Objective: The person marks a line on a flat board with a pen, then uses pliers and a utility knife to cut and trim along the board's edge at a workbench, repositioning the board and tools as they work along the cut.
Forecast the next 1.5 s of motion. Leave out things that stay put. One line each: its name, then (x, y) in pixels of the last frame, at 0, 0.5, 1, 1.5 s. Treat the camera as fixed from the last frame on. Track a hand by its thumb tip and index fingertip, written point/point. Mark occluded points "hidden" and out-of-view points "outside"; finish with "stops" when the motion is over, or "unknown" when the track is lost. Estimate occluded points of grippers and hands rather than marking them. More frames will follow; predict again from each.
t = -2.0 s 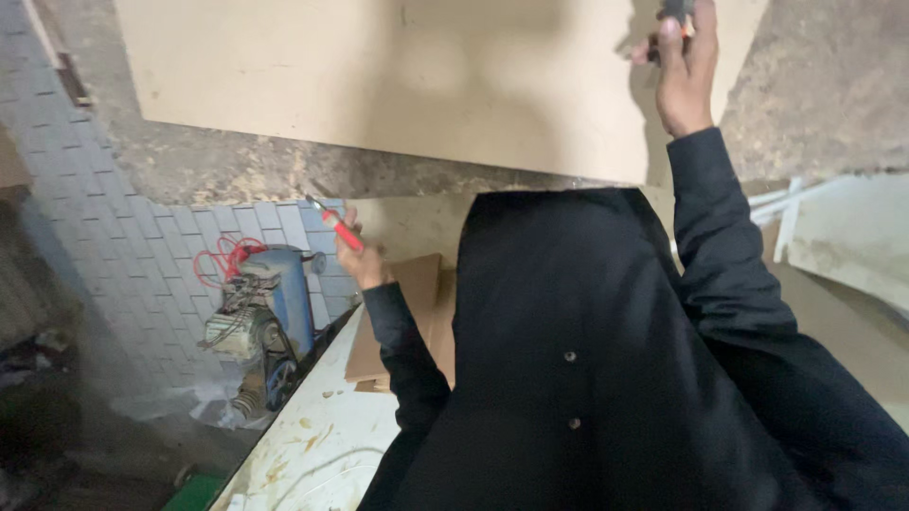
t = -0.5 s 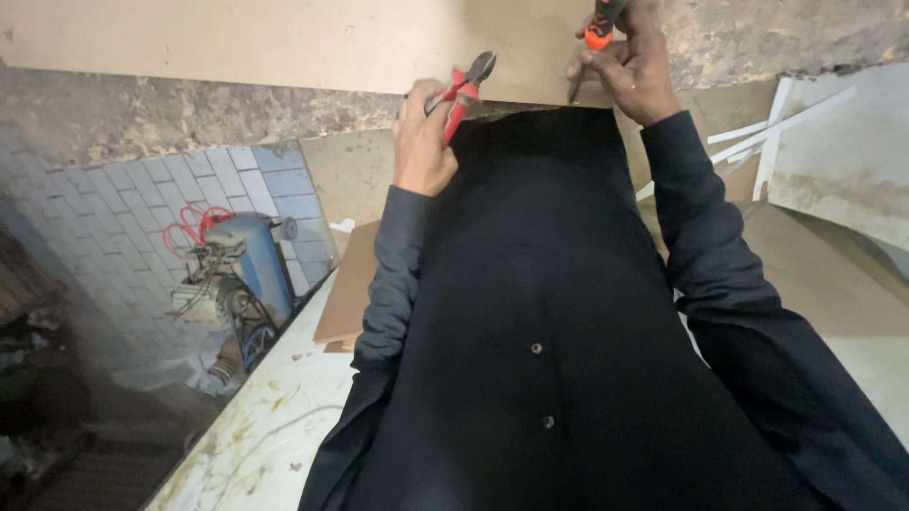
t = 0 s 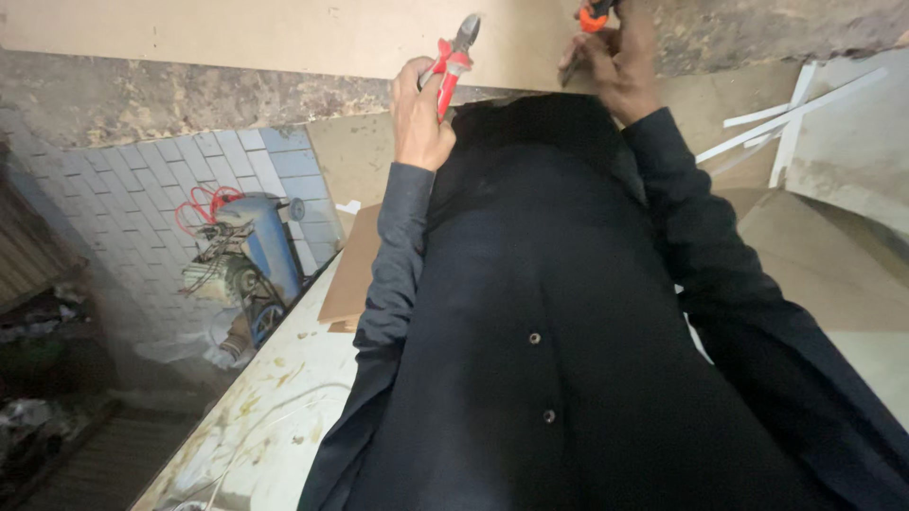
red-handled pliers: (452, 62) (449, 68) (424, 138) (432, 156)
large beige board: (313, 31) (318, 34) (390, 51) (368, 47)
left hand: (437, 118)/(443, 72) (433, 131)/(442, 82) (421, 176)/(421, 146) (428, 202)/(442, 157)

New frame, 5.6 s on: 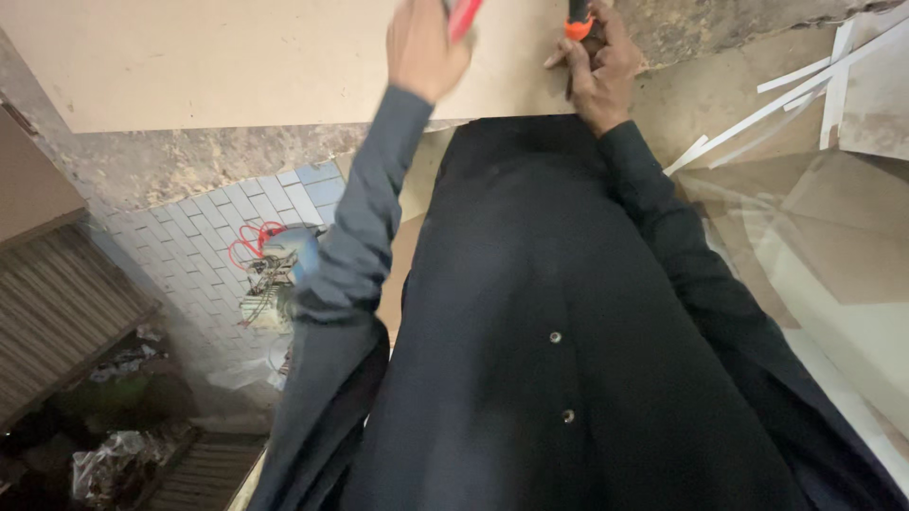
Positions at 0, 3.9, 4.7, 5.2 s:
red-handled pliers: (463, 14) (499, 133) (400, 132) (361, 68)
orange and black utility knife: (578, 18) hidden (670, 42) outside
large beige board: (298, 60) (282, 97) stops
left hand: (456, 30)/outside (459, 151)/(472, 134) (391, 170)/(397, 141) (368, 115)/(359, 93)

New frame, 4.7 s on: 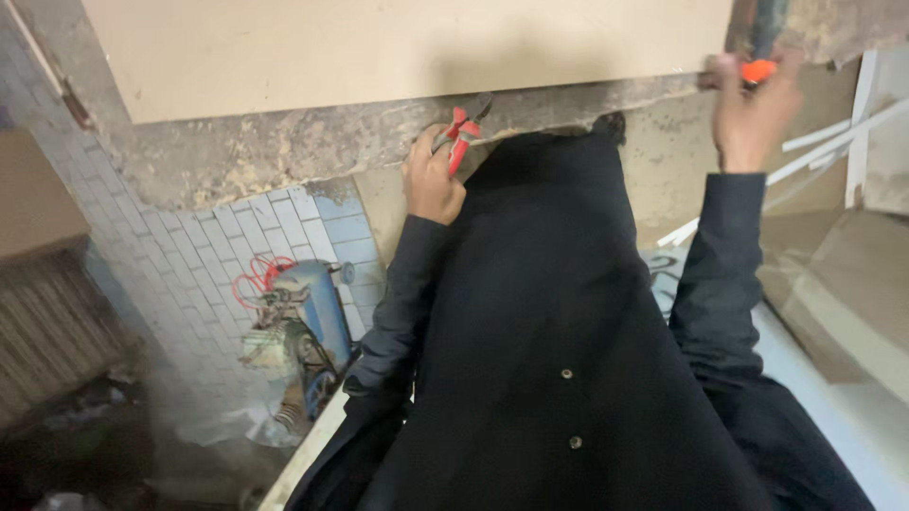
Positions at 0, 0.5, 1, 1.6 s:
red-handled pliers: (460, 132) (425, 66) (431, 112) (437, 136)
orange and black utility knife: (763, 43) outside (664, 16) outside
left hand: (445, 173)/(455, 142) (425, 115)/(418, 92) (421, 151)/(424, 131) (442, 178)/(448, 157)
right hand: (726, 63)/(763, 46) (678, 23)/(673, 18) (639, 57)/(645, 53) outside

